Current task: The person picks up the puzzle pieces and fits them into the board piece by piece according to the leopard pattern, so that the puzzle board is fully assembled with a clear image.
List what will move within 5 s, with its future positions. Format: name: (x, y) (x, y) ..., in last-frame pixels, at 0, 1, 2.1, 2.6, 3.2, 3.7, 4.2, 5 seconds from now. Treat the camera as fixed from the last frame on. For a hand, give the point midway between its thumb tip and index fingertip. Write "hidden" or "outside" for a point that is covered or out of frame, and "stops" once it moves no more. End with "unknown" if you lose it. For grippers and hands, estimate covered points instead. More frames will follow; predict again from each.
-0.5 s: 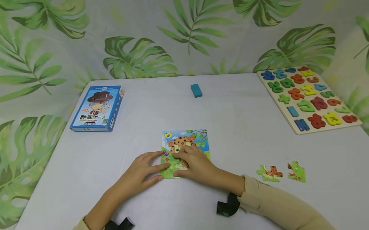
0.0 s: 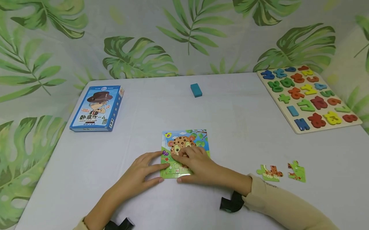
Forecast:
puzzle piece with orange leopard body: (270, 172) (270, 172) (271, 172) (259, 165) (201, 167) (188, 167) stops
left hand: (170, 171) (170, 171) (170, 172) (170, 171) (169, 171) (171, 172) (178, 173) (178, 173)
right hand: (177, 166) (259, 161) (270, 171) (258, 165) (200, 167) (187, 166) (186, 167) (212, 160)

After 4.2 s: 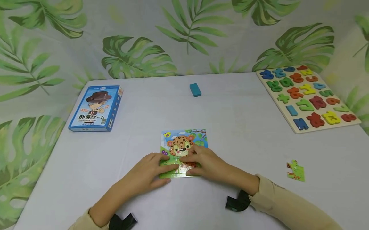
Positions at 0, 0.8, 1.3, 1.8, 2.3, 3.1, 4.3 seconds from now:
green puzzle piece with leopard tail: (296, 171) (296, 171) (296, 171) (296, 171) (296, 171) (268, 160) (202, 164)
left hand: (177, 173) (177, 173) (177, 173) (177, 173) (177, 173) (178, 172) (194, 181)
right hand: (185, 167) (211, 160) (275, 154) (297, 162) (297, 169) (270, 159) (202, 162)

